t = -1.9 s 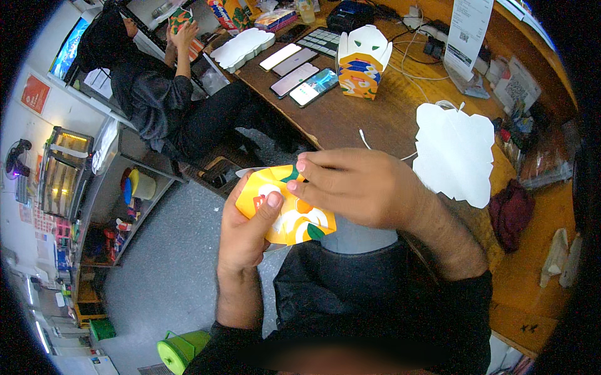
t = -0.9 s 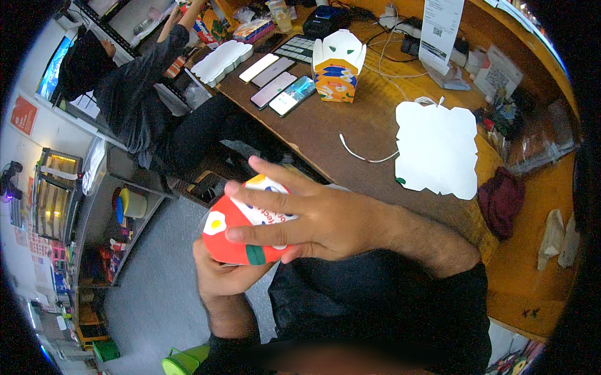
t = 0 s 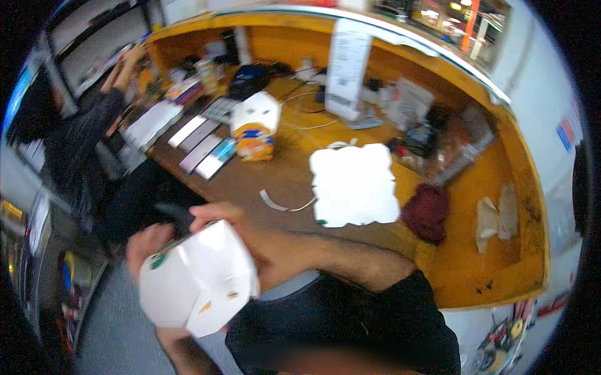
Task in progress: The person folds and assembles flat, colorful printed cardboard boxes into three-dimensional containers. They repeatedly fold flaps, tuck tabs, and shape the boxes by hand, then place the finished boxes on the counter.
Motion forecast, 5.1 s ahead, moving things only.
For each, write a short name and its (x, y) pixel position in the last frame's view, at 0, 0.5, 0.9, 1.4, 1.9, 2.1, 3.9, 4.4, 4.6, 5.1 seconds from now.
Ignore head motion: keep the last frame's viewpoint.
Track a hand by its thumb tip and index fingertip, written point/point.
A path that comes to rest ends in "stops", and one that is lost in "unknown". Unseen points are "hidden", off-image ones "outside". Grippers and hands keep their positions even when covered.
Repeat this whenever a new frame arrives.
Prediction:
colorful printed cardboard box: (199, 278) (197, 248) (209, 201) (256, 134) (246, 127) (251, 121) stops
colorful printed cardboard box: (355, 185) (355, 185) (355, 185) (355, 185) (355, 185) (355, 185) (290, 185) (241, 162) (255, 194) (241, 215)
left hand: (195, 292)/(145, 236) (218, 279)/(149, 230) (237, 274)/(159, 229) (272, 269)/(252, 245) (270, 270)/(252, 245) (266, 272)/(248, 247) unknown
right hand: (239, 310)/(197, 207) (237, 295)/(226, 184) (250, 222)/(234, 215) (268, 124)/(271, 121) (259, 119)/(258, 107) (279, 113)/(278, 97) (289, 140)/(276, 112) (235, 246)/(222, 195) (224, 252)/(207, 174) (228, 245)/(223, 168)

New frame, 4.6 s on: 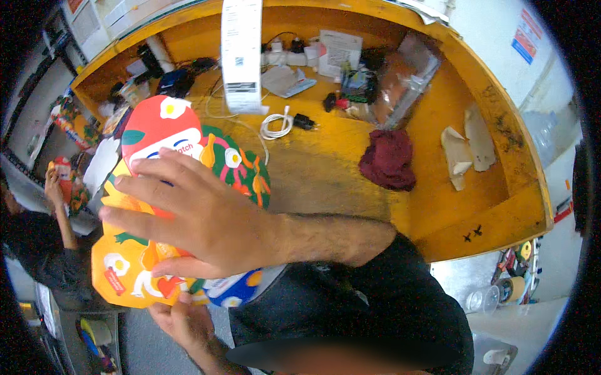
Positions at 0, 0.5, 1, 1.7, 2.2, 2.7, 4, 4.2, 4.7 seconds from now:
colorful printed cardboard box: (183, 206) (158, 244) (176, 257) (174, 282) (185, 290) (187, 295) (184, 293) (179, 291) (170, 287)
left hand: (183, 292)/(157, 265) (158, 284)/(156, 252) (144, 302)/(159, 247) (174, 292)/(159, 253) (172, 277)/(154, 263) (186, 282)/(177, 259) (186, 285)/(177, 259) (178, 283)/(170, 262) (172, 279)/(155, 264)
right hand: (166, 278)/(108, 217) (171, 268)/(131, 199) (194, 285)/(146, 253) (171, 259)/(152, 247) (182, 259)/(162, 259) (196, 273)/(166, 267) (200, 277)/(187, 269) (202, 278)/(183, 270) (177, 259)/(151, 250)

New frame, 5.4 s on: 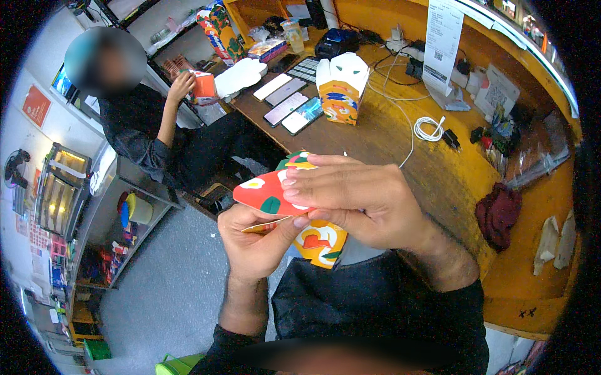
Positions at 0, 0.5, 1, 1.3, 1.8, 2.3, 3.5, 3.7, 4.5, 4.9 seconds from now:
colorful printed cardboard box: (293, 204) (305, 186) (271, 176) (273, 164) (281, 170) (275, 172) (255, 174) (253, 169) (249, 177) (244, 180)
left hand: (305, 220)/(290, 196) (308, 207)/(306, 175) (269, 232)/(269, 175) (299, 228)/(287, 185) (287, 225)/(280, 212) (284, 224)/(278, 222) (309, 248)/(269, 205) (246, 232)/(215, 197) (266, 208)/(259, 184) (264, 212)/(251, 185)
right hand: (311, 219)/(293, 195) (327, 152)/(315, 134) (302, 221)/(282, 196) (302, 215)/(284, 191) (305, 221)/(290, 200) (306, 218)/(293, 204) (302, 204)/(303, 191) (300, 203)/(303, 191) (299, 209)/(305, 201) (296, 209)/(302, 200)

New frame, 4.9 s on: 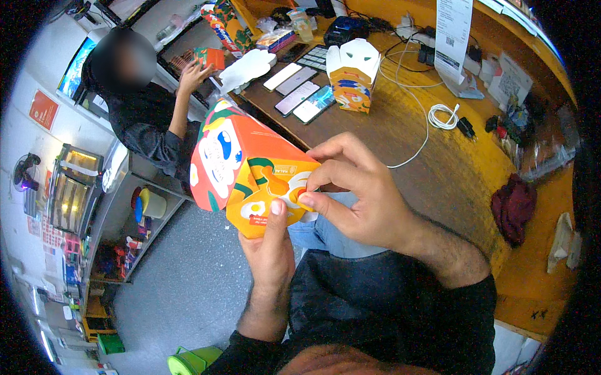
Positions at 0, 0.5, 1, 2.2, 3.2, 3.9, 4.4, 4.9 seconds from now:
colorful printed cardboard box: (254, 171) (258, 163) (273, 179) (248, 189) (291, 186) (273, 160) (294, 177) (298, 187)
left hand: (275, 203)/(262, 176) (275, 199)/(261, 171) (308, 216)/(282, 180) (296, 218)/(272, 193) (253, 185)/(278, 163) (323, 203)/(298, 162) (300, 224)/(288, 176) (304, 211)/(304, 197)
right hand: (308, 199)/(314, 190) (310, 195)/(317, 185) (307, 193)/(316, 154) (304, 199)/(300, 208) (313, 224)/(301, 142) (317, 210)/(299, 150) (306, 214)/(291, 177) (308, 208)/(295, 183)

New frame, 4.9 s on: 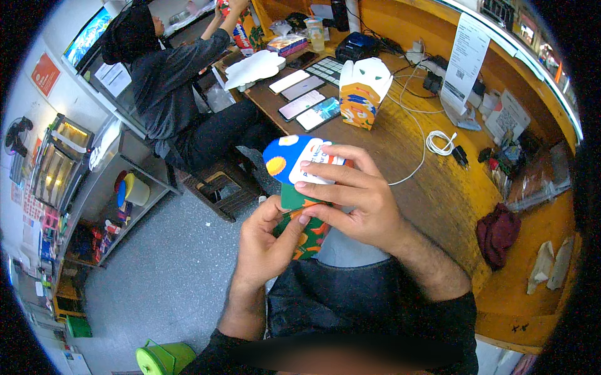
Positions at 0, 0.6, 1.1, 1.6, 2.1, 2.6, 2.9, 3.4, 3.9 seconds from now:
colorful printed cardboard box: (302, 192) (305, 211) (299, 219) (298, 234) (300, 235) (288, 222) (290, 216) (284, 198) (283, 198)
left hand: (305, 217)/(306, 203) (301, 215)/(287, 183) (298, 214)/(298, 199) (302, 219)/(302, 205) (302, 220)/(303, 206) (277, 201)/(281, 193) (282, 206)/(284, 196) (293, 232)/(292, 204) (300, 221)/(294, 197)
right hand: (311, 214)/(302, 187) (319, 186)/(319, 180) (324, 198)/(307, 182) (325, 218)/(320, 215) (326, 216)/(321, 209) (314, 221)/(295, 190) (317, 212)/(297, 182) (319, 216)/(297, 187) (315, 206)/(296, 176)

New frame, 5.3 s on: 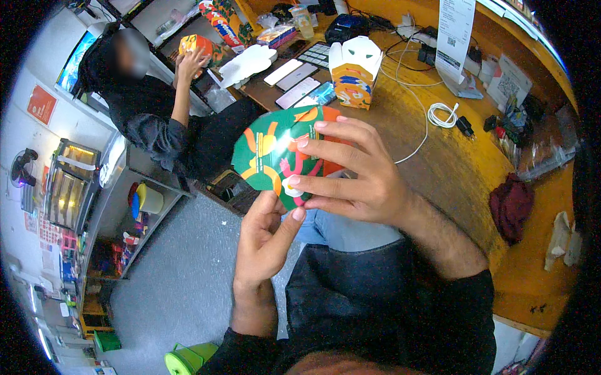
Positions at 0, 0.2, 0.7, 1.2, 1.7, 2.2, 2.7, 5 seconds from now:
colorful printed cardboard box: (286, 157) (294, 158) (294, 159) (278, 174) (275, 176) (275, 177) (270, 178) (288, 184)
left hand: (304, 216)/(295, 177) (311, 219)/(290, 164) (293, 209)/(280, 185) (291, 214)/(299, 205) (295, 218)/(293, 209) (240, 216)/(262, 178) (291, 205)/(281, 175) (315, 206)/(294, 184)
right hand: (315, 209)/(298, 186) (316, 208)/(301, 179) (314, 206)/(303, 178) (323, 206)/(307, 193) (318, 210)/(309, 197) (321, 213)/(316, 197) (320, 210)/(322, 193) (320, 187)/(329, 197)

